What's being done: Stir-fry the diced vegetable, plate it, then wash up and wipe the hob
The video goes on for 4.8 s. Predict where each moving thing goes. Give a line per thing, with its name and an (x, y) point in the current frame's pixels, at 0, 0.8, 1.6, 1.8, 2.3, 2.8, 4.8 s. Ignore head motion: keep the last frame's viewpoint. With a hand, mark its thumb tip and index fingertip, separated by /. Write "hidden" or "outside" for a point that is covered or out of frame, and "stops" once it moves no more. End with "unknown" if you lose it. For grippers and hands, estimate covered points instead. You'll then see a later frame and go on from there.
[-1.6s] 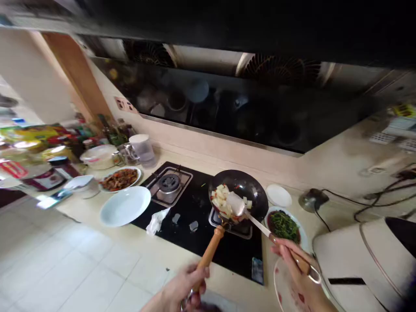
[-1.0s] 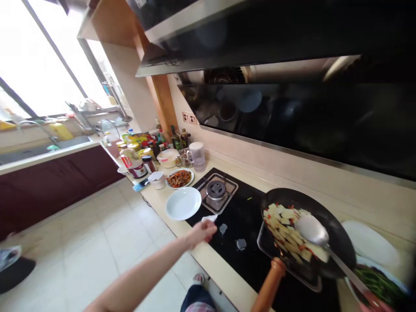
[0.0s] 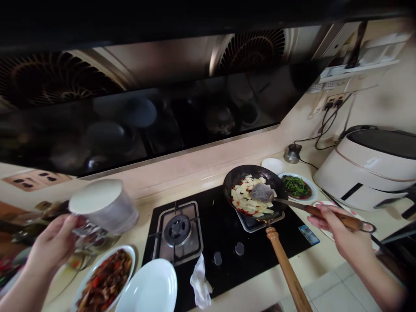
metal spatula with wooden handle: (306, 208) (315, 201) (311, 196) (306, 190) (287, 195) (327, 202) hidden
clear water pitcher with white lid: (107, 209) (222, 219) (221, 202) (219, 202) (198, 206) (210, 223) (116, 221)
left hand: (78, 211)/(82, 223) (241, 189)/(230, 195) (251, 174)/(238, 179) (236, 171)/(226, 177) (203, 178)/(196, 186) (219, 195)/(211, 202) (90, 204)/(87, 221)
right hand: (320, 206)/(320, 206) (326, 192)/(319, 195) (319, 184)/(313, 188) (321, 184)/(314, 186) (305, 202)/(298, 198) (346, 202)/(337, 201) unknown

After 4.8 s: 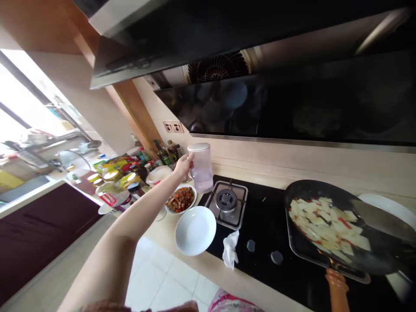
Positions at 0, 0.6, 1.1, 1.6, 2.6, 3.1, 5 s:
black wok with wooden handle: (338, 227) (338, 227) (338, 227) (333, 223) stops
left hand: (197, 151)/(193, 160) (193, 160)/(191, 168) (238, 214)/(235, 213) outside outside outside (196, 175)/(185, 173)

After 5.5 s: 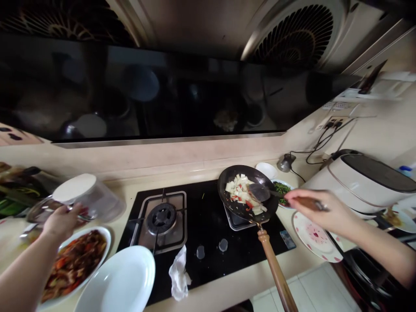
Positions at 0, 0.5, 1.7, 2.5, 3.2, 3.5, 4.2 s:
metal spatula with wooden handle: (286, 198) (274, 192) (314, 206) (315, 207) (337, 195) (337, 199) (335, 200)
clear water pitcher with white lid: (85, 195) (73, 186) (220, 203) (207, 200) (223, 194) (223, 182) (199, 204)
right hand: (287, 199)/(283, 199) (278, 201)/(270, 198) (329, 200)/(316, 200) (327, 213)/(316, 212) (348, 197)/(337, 195) (349, 204)/(336, 201) (349, 204)/(338, 199)

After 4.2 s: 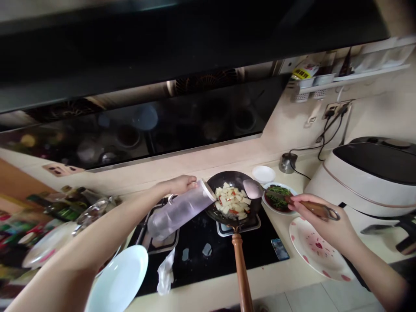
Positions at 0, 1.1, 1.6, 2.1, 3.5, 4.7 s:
metal spatula with wooden handle: (286, 200) hidden hidden (240, 181) (245, 188) (238, 218)
clear water pitcher with white lid: (181, 211) (133, 203) (122, 206) (104, 212) stops
left hand: (200, 186)/(192, 189) (92, 197)/(94, 201) unknown

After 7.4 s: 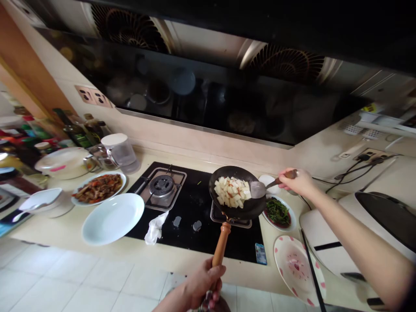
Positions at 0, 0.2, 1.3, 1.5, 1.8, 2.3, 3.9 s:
metal spatula with wooden handle: (275, 182) (261, 192) (282, 219) (271, 215) (265, 215) (277, 225) (268, 203)
right hand: (275, 180)/(277, 179) (271, 186)/(271, 187) (290, 222)/(288, 221) (286, 222)/(284, 220) (280, 219)/(276, 218) (287, 242)/(284, 234) (273, 212)/(271, 208)

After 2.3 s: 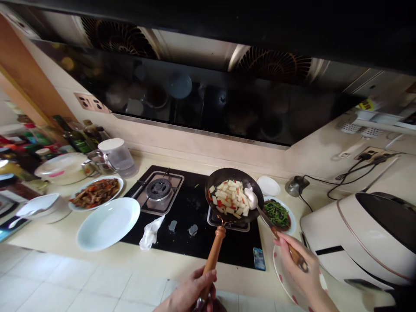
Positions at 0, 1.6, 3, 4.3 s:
metal spatula with wooden handle: (272, 229) (264, 206) (261, 217) (267, 220)
right hand: (283, 247)/(280, 238) (269, 215)/(268, 211) (270, 243)/(261, 232) (293, 238)/(284, 236)

